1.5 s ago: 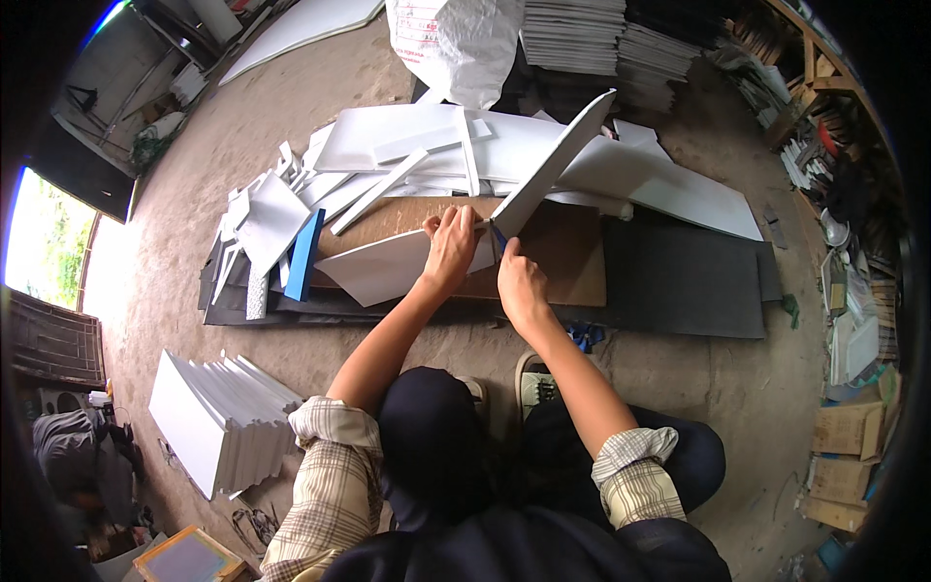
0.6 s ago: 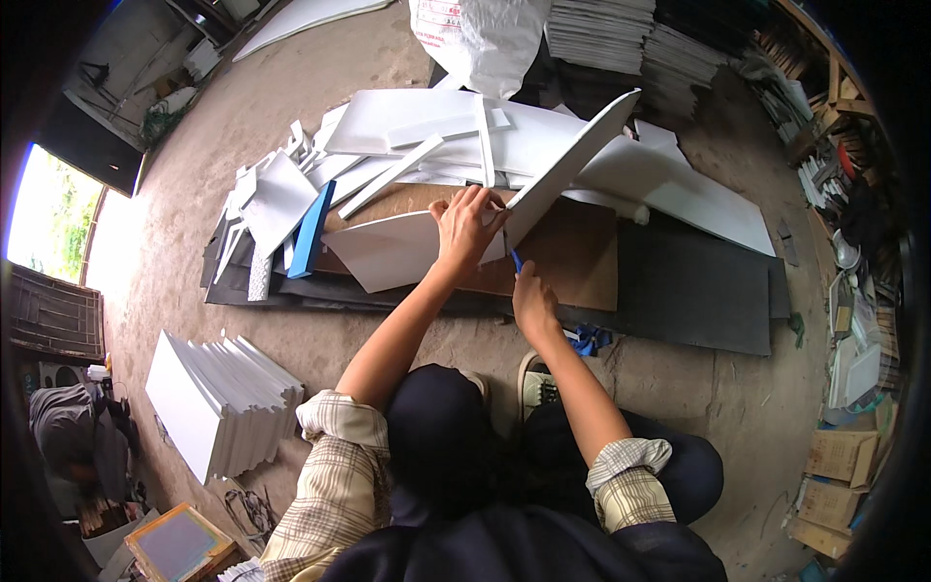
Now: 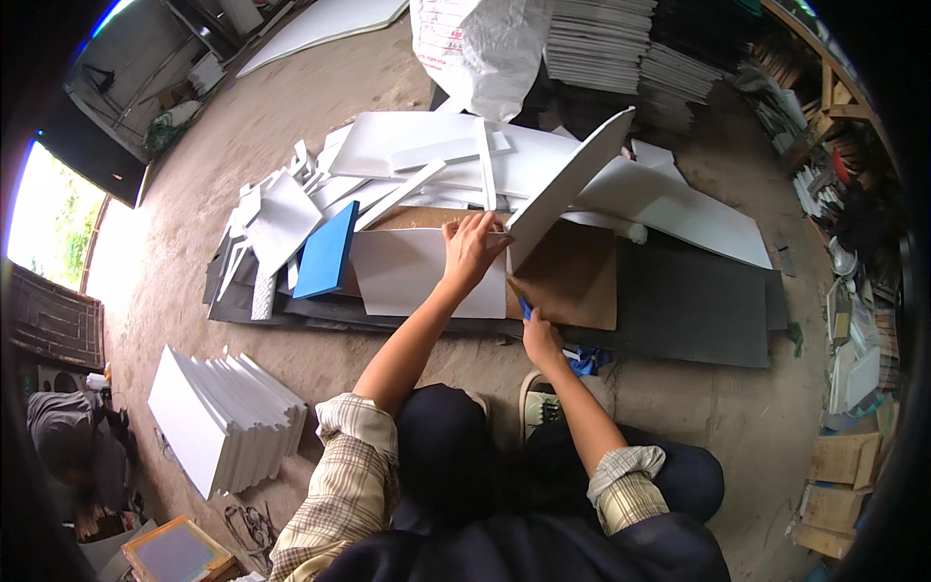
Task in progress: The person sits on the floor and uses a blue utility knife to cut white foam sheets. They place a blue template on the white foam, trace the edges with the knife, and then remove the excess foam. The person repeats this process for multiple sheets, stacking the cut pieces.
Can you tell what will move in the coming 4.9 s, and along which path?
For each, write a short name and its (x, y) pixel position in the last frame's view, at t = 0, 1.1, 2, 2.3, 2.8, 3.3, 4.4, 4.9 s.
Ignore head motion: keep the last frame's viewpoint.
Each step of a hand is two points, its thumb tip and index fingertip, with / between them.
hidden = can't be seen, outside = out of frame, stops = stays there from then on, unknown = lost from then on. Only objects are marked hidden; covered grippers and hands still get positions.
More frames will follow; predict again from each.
blue utility knife: (524, 306) (468, 293) (447, 237) (476, 245) hidden hidden hidden hidden
blue rectangular template: (326, 252) (364, 251) (371, 265) (387, 270) (361, 262) (361, 268) (373, 265) (375, 265)
white rectangular foam sheet: (425, 272) (409, 287) (376, 231) (386, 232) (369, 234) (366, 235) (377, 232) (378, 231)
long white foam sheet: (569, 186) (571, 227) stops
left hand: (512, 240)/(497, 226) (310, 279)/(307, 286) (350, 296)/(342, 295) (348, 301)/(339, 292) (345, 295)/(340, 285) (350, 300)/(343, 289) stops
right hand: (527, 316)/(535, 315) (486, 293)/(501, 289) (479, 247)/(481, 242) (511, 259)/(517, 244) (475, 260)/(480, 238) (483, 266)/(488, 240) (477, 264)/(479, 239) (478, 266)/(478, 241)

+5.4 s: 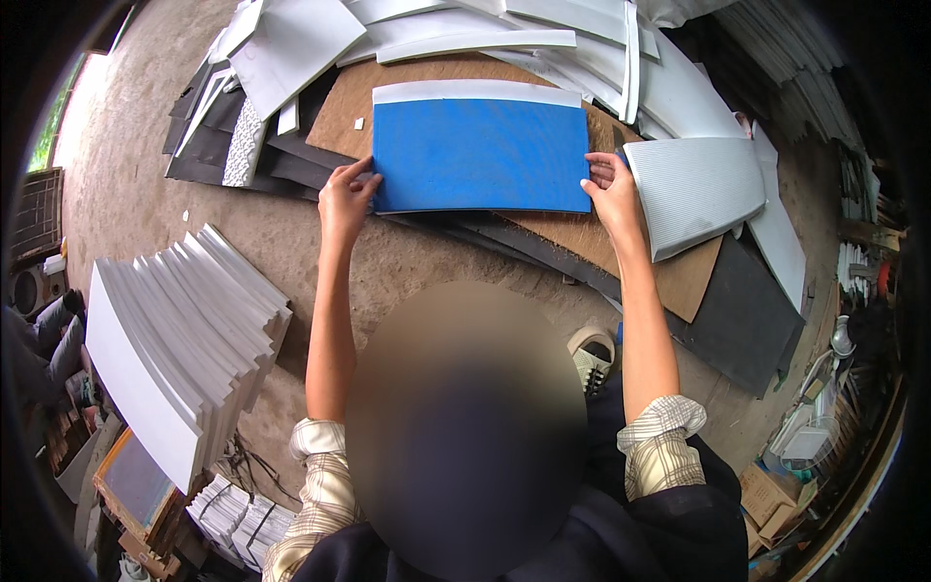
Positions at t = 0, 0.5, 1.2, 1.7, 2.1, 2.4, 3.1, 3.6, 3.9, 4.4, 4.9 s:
blue utility knife: hidden (635, 219) (635, 219) (635, 219) (635, 219) (632, 178) (643, 175) (567, 102) (546, 88) (550, 97) (575, 179)
blue rectangular template: (482, 156) (487, 150) (503, 185) (488, 155) stops
white rectangular foam sheet: (480, 90) (484, 70) (596, 222) (556, 112) (565, 128) (580, 147) stops
left hand: (379, 175)/(369, 159) (383, 176)/(372, 155) (452, 159)/(451, 161) (439, 130)/(422, 120) (478, 167)/(459, 118) (500, 226)/(501, 160) (509, 210)/(496, 126) (514, 228)/(498, 125) (519, 230)/(505, 124) (527, 228)/(517, 128) (523, 217)/(511, 125)
right hand: (579, 180)/(589, 154) (586, 175)/(597, 153) (628, 254)/(636, 246) (536, 187)/(550, 152) (589, 192)/(595, 172) (604, 198)/(621, 171) (623, 164)/(605, 198) (557, 118)/(557, 117) (530, 74)/(542, 80) (526, 71)/(534, 75) (546, 150)/(547, 164)

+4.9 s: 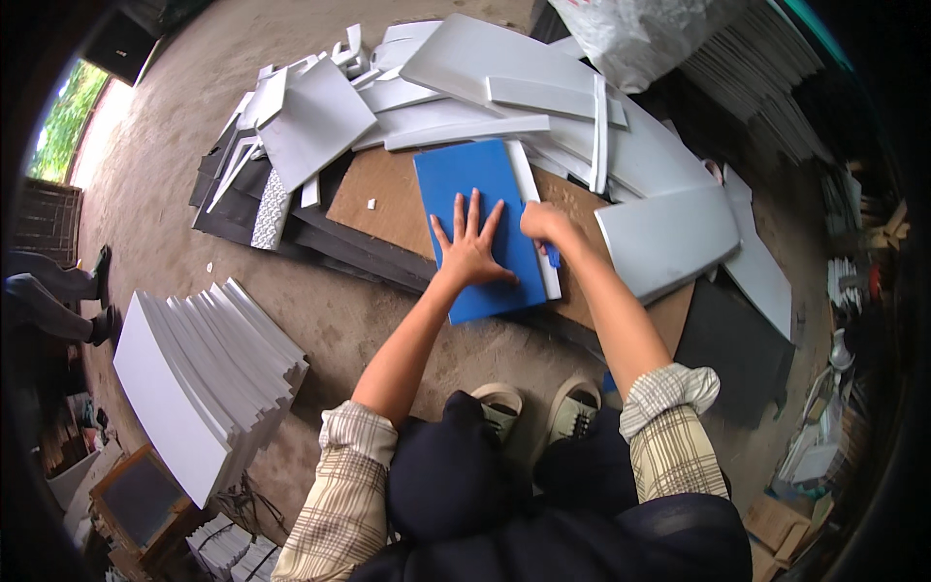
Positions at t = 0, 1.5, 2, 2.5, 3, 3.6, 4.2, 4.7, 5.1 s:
blue utility knife: (550, 250) (538, 204) (561, 329) (546, 320) (522, 159) (540, 213) (548, 311) (598, 278) (600, 269)
blue rectangular template: (479, 230) (479, 230) (479, 230) (479, 230) (479, 230) (479, 230) (479, 230) (479, 230) (460, 223)
white rectangular foam sheet: (529, 196) (529, 196) (529, 196) (529, 196) (529, 196) (529, 196) (529, 196) (529, 196) (534, 218)
right hand: (531, 224)/(533, 236) (521, 189)/(527, 204) (545, 286)/(546, 284) (543, 327)/(551, 324) (523, 161)/(532, 164) (523, 197)/(527, 211) (547, 316)/(554, 311) (569, 257)/(584, 237) (539, 235)/(555, 215)

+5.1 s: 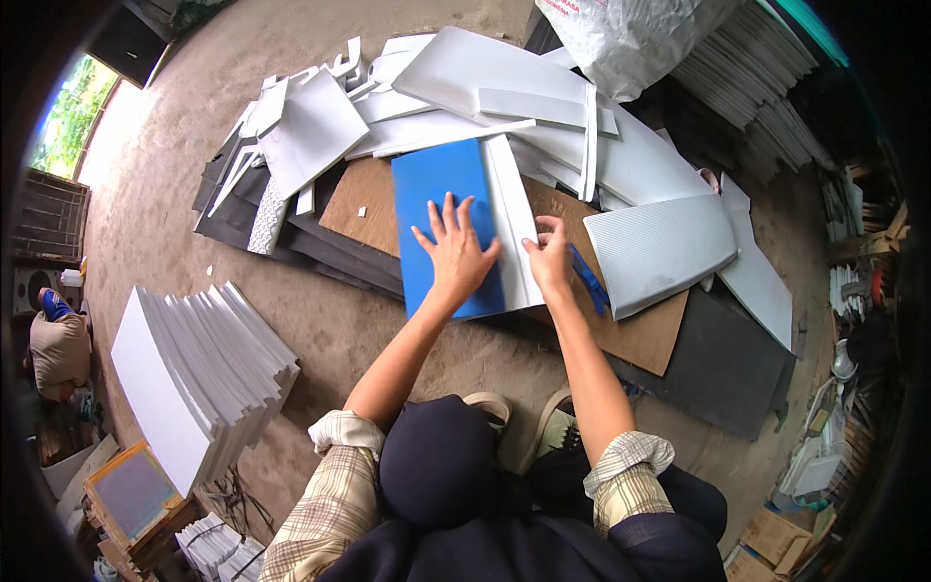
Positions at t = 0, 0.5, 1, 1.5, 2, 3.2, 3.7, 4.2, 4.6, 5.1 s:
blue utility knife: (586, 275) (586, 275) (573, 264) (643, 233) (642, 240) (634, 263) (634, 272) (589, 269) (552, 271) (563, 294)
blue rectangular template: (445, 228) (387, 226) stops
white rectangular foam sheet: (512, 221) (510, 202) (531, 231) (538, 268) (548, 284) (547, 293) (548, 297) (567, 283) (527, 255) (503, 177)
narrow white foam strip: hidden hidden hidden hidden hidden hidden hidden hidden (584, 215) (543, 131)
left hand: (495, 242)/(464, 200) (455, 155)/(442, 143) (467, 202)/(444, 167) (546, 174)/(534, 127) (583, 184)/(583, 153) (595, 206)/(590, 189) (592, 212)/(596, 195) (624, 233)/(618, 208) (609, 211)/(598, 192) (518, 98)/(491, 80)
right hand: (526, 241)/(542, 221) (591, 226)/(601, 209) (575, 274)/(588, 252) (624, 255)/(623, 236) (631, 260)/(632, 262) (624, 276)/(621, 286) (618, 276)/(619, 284) (580, 279)/(583, 283) (544, 279)/(551, 287) (558, 291)/(563, 299)

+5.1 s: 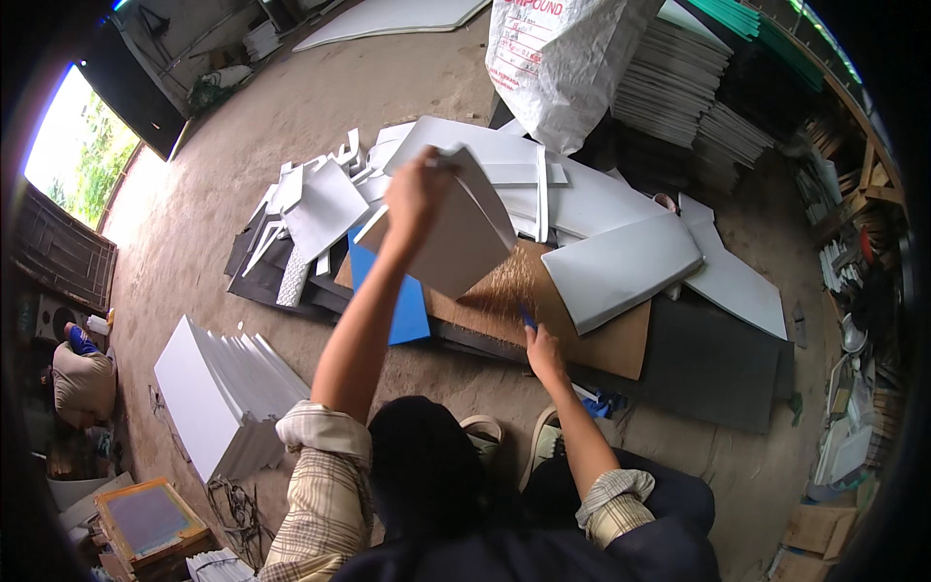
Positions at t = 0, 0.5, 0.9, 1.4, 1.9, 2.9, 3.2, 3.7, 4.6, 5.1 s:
blue utility knife: (529, 323) (535, 286) (507, 323) (507, 323) (507, 323) (610, 312) (644, 301) (578, 265) (553, 268) (562, 271)
blue rectangular template: (390, 291) (390, 291) (390, 291) (390, 291) (390, 291) (390, 291) (390, 291) (390, 291) (329, 251) (471, 288)
white rectangular foam sheet: (448, 228) (430, 212) (185, 324) (189, 405) stops
long white foam sheet: (623, 269) (623, 269) (623, 269) (623, 269) (623, 269) (613, 265) (621, 255) (539, 272) (508, 281) (553, 260)
narrow white foam strip: (489, 194) (448, 195) (422, 197) stops
left hand: (451, 172)/(434, 163) (362, 237)/(350, 236) (180, 417)/(176, 408) (196, 457)/(189, 460) (360, 333)/(346, 317) (547, 292)/(562, 282) (553, 275)/(557, 266) (429, 288)/(432, 286) (280, 284)/(274, 285) (410, 266)/(395, 262)
right hand: (526, 322)/(534, 330) (512, 277)/(522, 265) (242, 331)/(241, 283) (218, 384)/(205, 346) (473, 285)/(468, 269) (612, 333)/(623, 310) (640, 324)/(655, 304) (582, 295)/(592, 271) (566, 292)/(573, 271) (549, 283)/(558, 264)

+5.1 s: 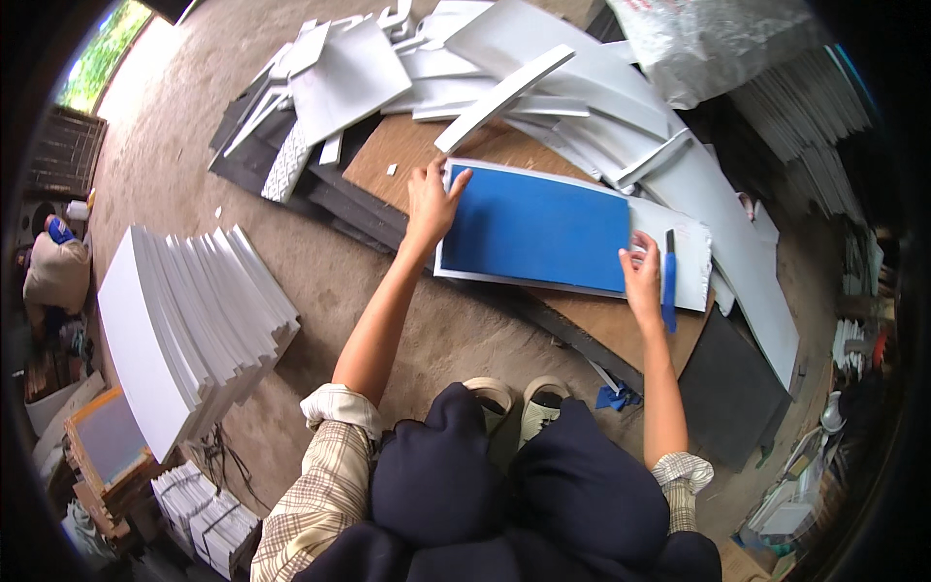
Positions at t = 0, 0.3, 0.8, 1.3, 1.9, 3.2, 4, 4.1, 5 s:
blue utility knife: (669, 284) (669, 284) (669, 284) (669, 284) (669, 284) (688, 269) (656, 252) (643, 233) (637, 327)
left hand: (462, 176)/(441, 164) (454, 224)/(447, 204) (451, 233)/(447, 206) (446, 237)/(445, 208) (438, 239)/(439, 207) (571, 304)/(597, 248) (588, 302)/(604, 235) stops
right hand: (624, 252)/(640, 233) (621, 256)/(638, 230) (619, 260)/(639, 228) (618, 263)/(635, 227) (623, 253)/(635, 228) (654, 285)/(673, 272) (626, 251)/(624, 253) (620, 229)/(626, 236) (613, 279)/(611, 285)

